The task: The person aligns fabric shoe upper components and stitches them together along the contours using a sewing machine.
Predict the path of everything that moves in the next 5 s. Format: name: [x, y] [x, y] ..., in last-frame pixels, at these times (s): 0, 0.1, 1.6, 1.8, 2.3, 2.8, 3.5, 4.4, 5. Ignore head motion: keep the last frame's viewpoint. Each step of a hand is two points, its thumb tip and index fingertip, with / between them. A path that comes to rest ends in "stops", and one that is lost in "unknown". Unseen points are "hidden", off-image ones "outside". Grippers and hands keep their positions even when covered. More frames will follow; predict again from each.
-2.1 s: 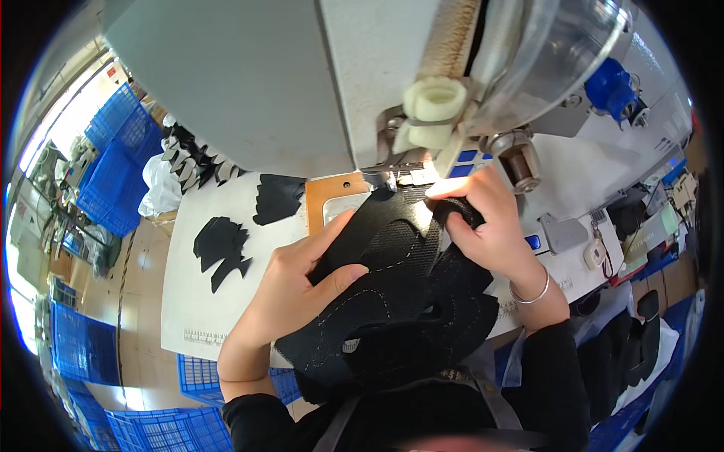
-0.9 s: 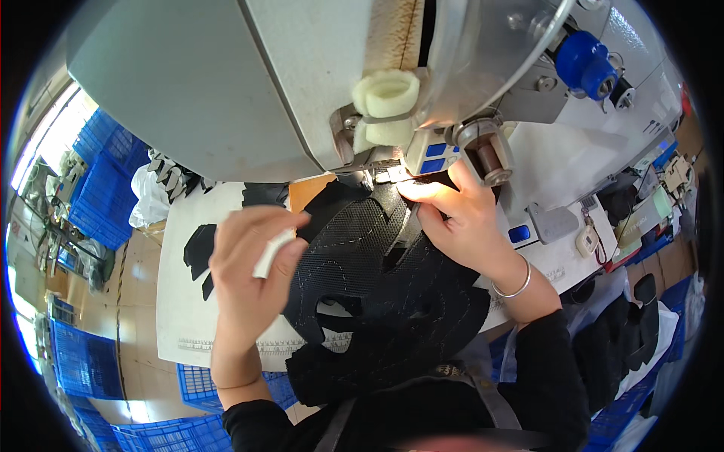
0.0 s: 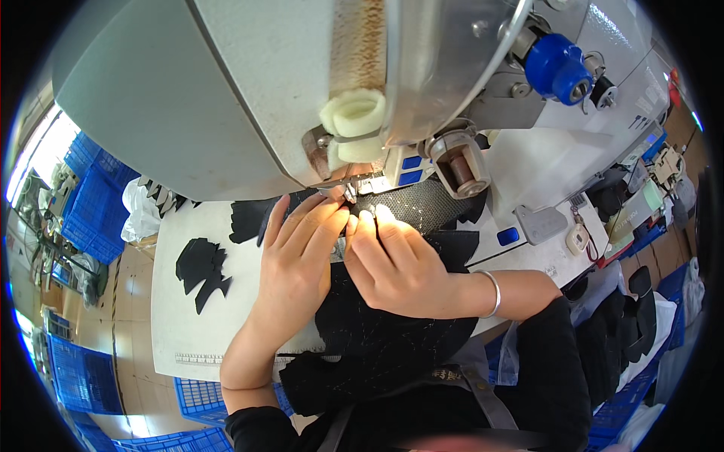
black mesh shoe upper: [402, 211] [401, 212] [368, 229] [366, 237] [342, 257] [332, 254] [351, 248] [376, 235] [365, 241]
long black overlay piece: hidden hidden hidden hidden hidden [262, 204] [251, 218] [350, 240] [332, 281]
left hand: [326, 239]/[342, 214] [326, 234]/[338, 211] [333, 225]/[340, 205] [336, 232]/[332, 205] [283, 214]/[290, 214] [264, 232]/[257, 196] [245, 220]/[239, 209] [349, 267]/[359, 248] [355, 220]/[334, 233]
right hand: [363, 247]/[363, 231] [358, 245]/[361, 230] [375, 252]/[383, 249] [388, 242]/[384, 231] [392, 234]/[392, 229] [415, 234]/[388, 215] [409, 317]/[398, 308] [368, 288]/[364, 290] [364, 282]/[369, 311]

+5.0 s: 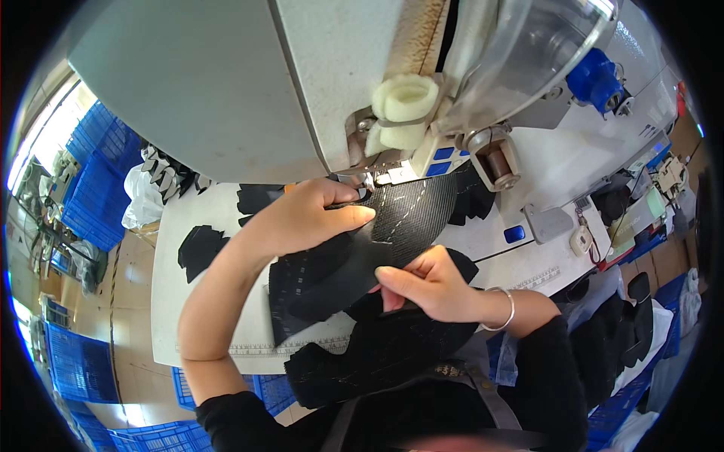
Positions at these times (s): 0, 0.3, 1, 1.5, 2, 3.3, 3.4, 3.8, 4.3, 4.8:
black mesh shoe upper: [379, 232] [370, 237] [364, 240] [358, 222] [390, 202] [446, 199] [445, 199] [442, 194] [459, 192] [459, 192]
black mesh shoe upper: [402, 339] [402, 339] [402, 339] [402, 339] [402, 339] [402, 339] [402, 339] [402, 339] [385, 294] [378, 302]
long black overlay piece: [345, 271] [356, 266] [384, 240] [364, 229] [350, 195] hidden hidden hidden hidden hidden
forked black overlay piece: [214, 280] [214, 280] [214, 280] [214, 280] [214, 280] [214, 280] [214, 280] [214, 280] [220, 279] [331, 274]
left hand: [371, 210]/[347, 223] [368, 201]/[361, 222] [373, 201]/[367, 193] [313, 204]/[291, 170] [342, 230]/[361, 212] [323, 201]/[342, 191] [303, 181]/[315, 172] [310, 196]/[310, 191] [214, 289]/[203, 281] [343, 284]/[340, 274]
right hand: [378, 273]/[381, 303] [387, 257]/[393, 290] [408, 208]/[416, 238] [395, 216]/[401, 246] [417, 227]/[411, 212] [434, 162]/[433, 140] [425, 155]/[421, 134] [463, 194]/[455, 177] [428, 294]/[426, 246] [430, 276]/[413, 254]

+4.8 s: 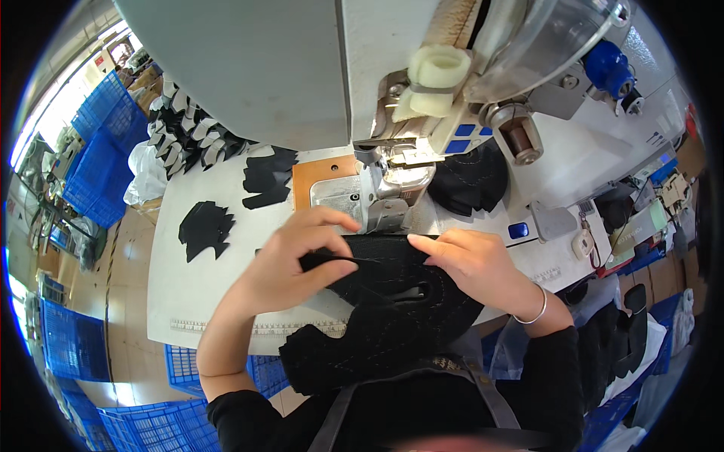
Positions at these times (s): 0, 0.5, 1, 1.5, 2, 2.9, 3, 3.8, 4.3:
black mesh shoe upper: [390, 277] [417, 270] [416, 252] [416, 234] [394, 232] [407, 192] [400, 187] [411, 220] [411, 222]
forked black overlay piece: [339, 251] [398, 242] [395, 209] [387, 194] [375, 200] [361, 162] [360, 164] [395, 189] [397, 185]
left hand: [349, 263]/[347, 253] [377, 266]/[372, 249] [365, 208]/[369, 187] [366, 169]/[356, 151] [352, 221]/[368, 185] [355, 219]/[374, 191] [351, 220]/[369, 189] [364, 252]/[340, 188] [368, 248]/[342, 182]
right hand: [435, 263]/[421, 239] [436, 254]/[445, 240] [423, 210]/[426, 197] [418, 179]/[417, 162] [413, 188]/[413, 175] [405, 224]/[399, 191] [406, 219]/[398, 192] [440, 195]/[429, 187] [434, 182]/[422, 172]

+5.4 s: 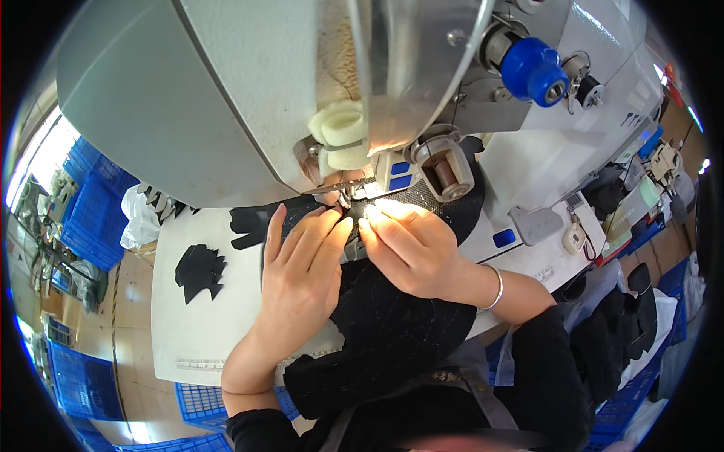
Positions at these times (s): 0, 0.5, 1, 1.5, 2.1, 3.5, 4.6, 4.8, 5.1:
black mesh shoe upper: [390, 215] [392, 219] [365, 231] [365, 233] [353, 245] [350, 255] [369, 237] [363, 244] [360, 246]
long black overlay piece: hidden hidden hidden hidden hidden [279, 233] [344, 275] [352, 277] [335, 290]
left hand: [331, 255]/[344, 224] [322, 231]/[328, 220] [334, 240]/[338, 213] [338, 237]/[349, 213] [324, 224]/[328, 210] [267, 248]/[259, 236] [355, 262]/[328, 217] [356, 242]/[335, 226] [348, 231]/[313, 242]
right hand: [374, 244]/[373, 231] [348, 250]/[349, 228] [402, 280]/[365, 262] [389, 277]/[377, 266] [371, 254]/[365, 246] [394, 321]/[381, 316] [376, 276]/[384, 301] [381, 273]/[387, 295] [362, 293]/[369, 314]

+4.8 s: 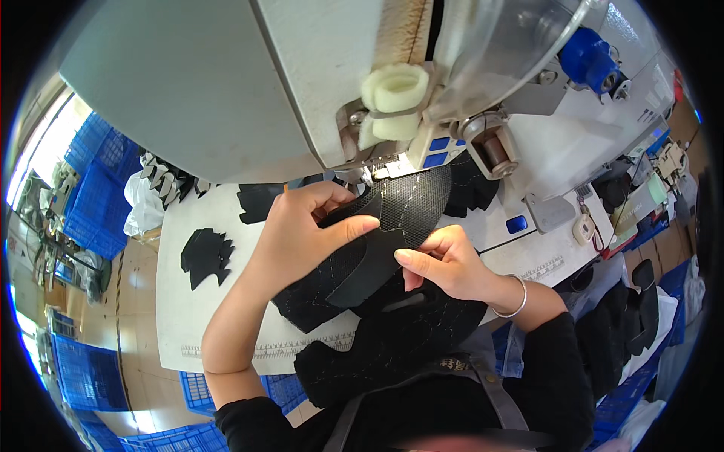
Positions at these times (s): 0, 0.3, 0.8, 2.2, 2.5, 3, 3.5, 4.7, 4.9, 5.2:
black mesh shoe upper: [379, 226] [376, 228] [363, 240] [380, 196] [382, 200] [379, 195] [316, 189] [453, 182] stops
black mesh shoe upper: [407, 330] [407, 330] [407, 330] [407, 330] [407, 330] [407, 330] [407, 330] [379, 290] [377, 292] [388, 291]
long black overlay piece: [368, 260] [349, 273] [366, 263] [336, 196] [338, 188] hidden hidden hidden hidden hidden
forked black overlay piece: hidden hidden hidden hidden hidden hidden hidden hidden [206, 265] [225, 265]
left hand: [372, 223]/[349, 207] [364, 212]/[326, 224] [368, 193]/[371, 212] [351, 238]/[362, 211] [340, 217]/[354, 205] [317, 204]/[335, 194] [339, 214]/[352, 195] [208, 282]/[199, 268] [204, 275]/[196, 265] [221, 279]/[220, 264]
right hand: [397, 256]/[403, 279] [379, 277]/[384, 298] [398, 251]/[402, 273] [400, 261]/[402, 255] [422, 218]/[411, 200] [410, 218]/[406, 206] [442, 165]/[443, 144] [433, 295]/[419, 240] [435, 291]/[418, 238] [432, 257]/[435, 241]

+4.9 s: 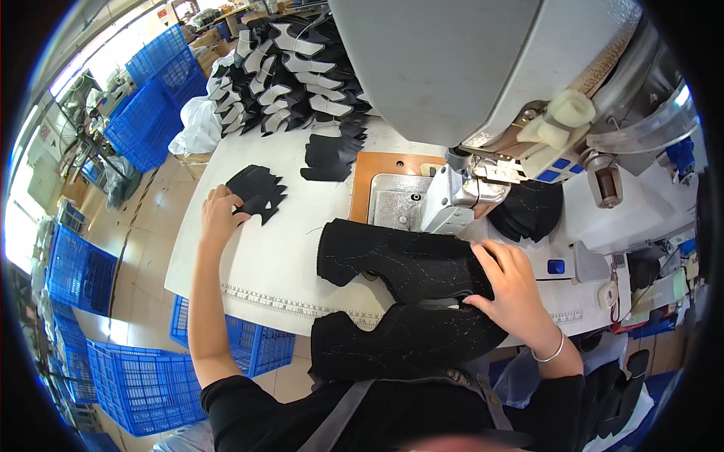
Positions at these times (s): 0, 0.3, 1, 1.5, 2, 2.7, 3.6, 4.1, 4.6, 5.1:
black mesh shoe upper: [424, 282] [454, 278] [506, 266] [497, 248] [482, 244] [488, 254] [484, 226] [462, 239] [484, 237] [482, 233]
forked black overlay piece: [251, 203] [281, 208] [455, 230] [445, 216] [439, 201] [444, 210] [446, 194] [439, 204] [452, 202] [449, 200]
left hand: [245, 212]/[241, 200] [271, 219]/[275, 204] [439, 216]/[448, 197] [434, 189]/[433, 171] [435, 169]/[427, 149] [416, 220]/[443, 202] [423, 212]/[435, 163] [417, 244]/[422, 179] [416, 253]/[415, 185] [419, 262]/[415, 191]
right hand: [471, 301]/[476, 245] [489, 266]/[495, 252] [488, 229]/[487, 218] [488, 199]/[498, 201] [486, 192]/[493, 189] [479, 220]/[474, 206] [493, 220]/[483, 202] [505, 220]/[486, 201] [501, 211]/[493, 198] [498, 214]/[491, 201]

